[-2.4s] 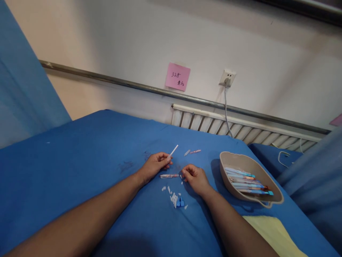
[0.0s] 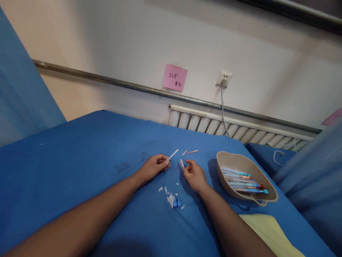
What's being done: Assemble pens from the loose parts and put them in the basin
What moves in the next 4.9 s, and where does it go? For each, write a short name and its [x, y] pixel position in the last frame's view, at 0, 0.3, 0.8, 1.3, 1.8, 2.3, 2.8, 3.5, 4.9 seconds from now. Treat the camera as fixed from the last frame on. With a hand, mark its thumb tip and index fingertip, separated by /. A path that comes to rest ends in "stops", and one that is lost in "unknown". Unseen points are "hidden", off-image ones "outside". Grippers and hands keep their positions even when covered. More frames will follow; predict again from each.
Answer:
pen grip section with white refill: [170, 158] [173, 165] [173, 169] [170, 169] [169, 170] [169, 171] [172, 168] [169, 165] [192, 156]
pink patterned pen barrel: [183, 166] [195, 162] [187, 165] [186, 169] [184, 170] [184, 171] [185, 169] [185, 167] [203, 148]
left hand: [172, 163]/[170, 163] [173, 170]/[173, 171] [173, 171]/[175, 173] [172, 172]/[174, 172] [173, 173]/[174, 174] [174, 175]/[174, 176] [173, 166]/[174, 164] [173, 169]/[171, 164] [195, 158]/[193, 155]
right hand: [183, 168]/[184, 162] [192, 159]/[197, 154] [184, 163]/[187, 161] [181, 168]/[182, 171] [180, 171]/[182, 171] [179, 173]/[181, 171] [180, 169]/[182, 170] [182, 167]/[184, 168] [197, 149]/[189, 152]

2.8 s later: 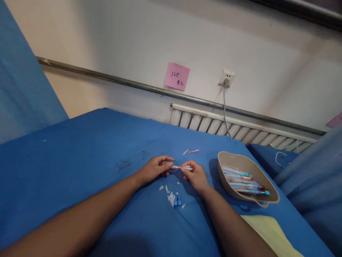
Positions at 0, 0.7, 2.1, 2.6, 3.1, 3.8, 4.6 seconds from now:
pen grip section with white refill: [173, 167] [170, 163] [193, 155] hidden hidden hidden hidden
pink patterned pen barrel: [185, 168] [186, 166] [204, 148] hidden hidden hidden hidden
translucent pen grip section: [185, 152] [185, 152] [185, 152] [185, 152] hidden hidden [167, 168]
pink pen barrel with refill: [194, 151] [194, 151] [194, 151] [194, 151] [194, 151] [194, 151] [171, 184]
left hand: [174, 164]/[175, 163] [174, 168]/[172, 163] [196, 157]/[194, 155] [232, 166]/[233, 165] [206, 141]/[207, 139] [191, 152]/[188, 153] [173, 166]/[175, 170]
right hand: [181, 168]/[183, 169] [183, 166]/[184, 167] [198, 148]/[190, 152] unknown

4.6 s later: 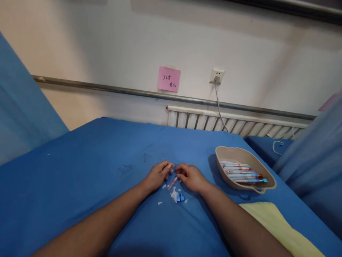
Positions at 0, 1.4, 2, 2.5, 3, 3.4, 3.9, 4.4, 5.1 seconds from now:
translucent pen grip section: [168, 168] [166, 164] [166, 163] [167, 163] [166, 161] [167, 161] [165, 161] [167, 162] [169, 167]
pink pen barrel with refill: [173, 183] [181, 168] [181, 169] [180, 169] [177, 166] [177, 166] [177, 165] [180, 164] [179, 167]
left hand: [173, 166]/[175, 169] [167, 160]/[165, 159] [167, 160]/[164, 158] [166, 159]/[162, 158] [166, 159]/[162, 159] [167, 159]/[163, 160] [168, 162]/[163, 160] [171, 163]/[169, 160] [171, 164]/[170, 164]
right hand: [178, 176]/[174, 172] [181, 170]/[179, 170] [180, 171]/[179, 170] [180, 171]/[179, 170] [180, 168]/[180, 168] [180, 167]/[179, 168] [181, 167]/[181, 168] stops

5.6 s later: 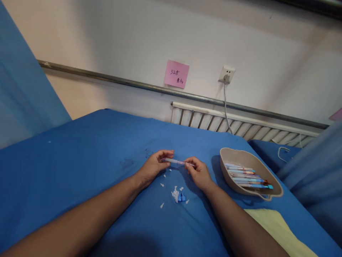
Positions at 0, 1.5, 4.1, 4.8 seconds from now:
translucent pen grip section: [170, 160] [238, 154] hidden hidden
pink pen barrel with refill: [183, 163] [250, 158] hidden hidden
left hand: [173, 162]/[172, 157] [238, 156]/[236, 155] [172, 118]/[148, 83] [178, 124]/[163, 92]
right hand: [186, 164]/[183, 164] [185, 150]/[185, 149] [239, 131]/[293, 108] [226, 133]/[252, 105]

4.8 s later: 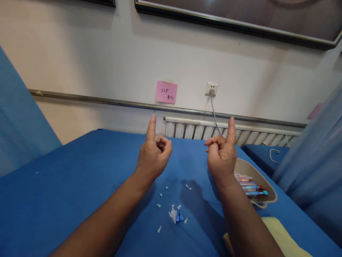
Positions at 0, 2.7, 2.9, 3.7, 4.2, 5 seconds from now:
beige plastic basin: [250, 184] hidden [180, 154] [179, 152] [175, 153] [166, 148]
bunch of assembled pens: [248, 186] hidden [176, 156] [169, 182] [172, 186] [168, 190]
right hand: [215, 147]/[233, 121] [188, 153]/[179, 149] [182, 158]/[177, 149] [172, 169]/[175, 162] [171, 172]/[175, 169] [170, 178]/[175, 174]

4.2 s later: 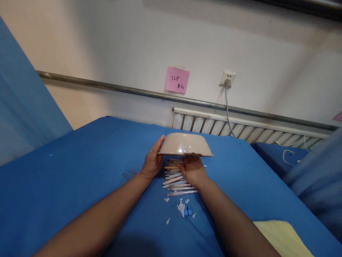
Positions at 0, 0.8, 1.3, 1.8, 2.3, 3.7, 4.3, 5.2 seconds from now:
beige plastic basin: [185, 146] [175, 140] [185, 146] [233, 158] [238, 175] [244, 177] stops
pale pen barrel with white refill: hidden hidden hidden [190, 158] [190, 158] [185, 162] [182, 164] [183, 161]
translucent pen grip section: hidden hidden hidden [178, 155] [178, 155] [175, 158] [172, 161] [171, 157]
left hand: [165, 150]/[164, 137] [156, 145]/[157, 141] [165, 149]/[168, 147] [173, 158]/[176, 156] [172, 159]/[175, 157] [172, 159]/[175, 156] [173, 163]/[175, 163] [173, 157]/[175, 151]
right hand: [179, 164]/[182, 162] [178, 171]/[182, 166] [203, 156]/[202, 160] [244, 177]/[242, 179] [255, 167]/[260, 170] [183, 163]/[181, 163] [181, 166]/[179, 165] [182, 161]/[180, 162]

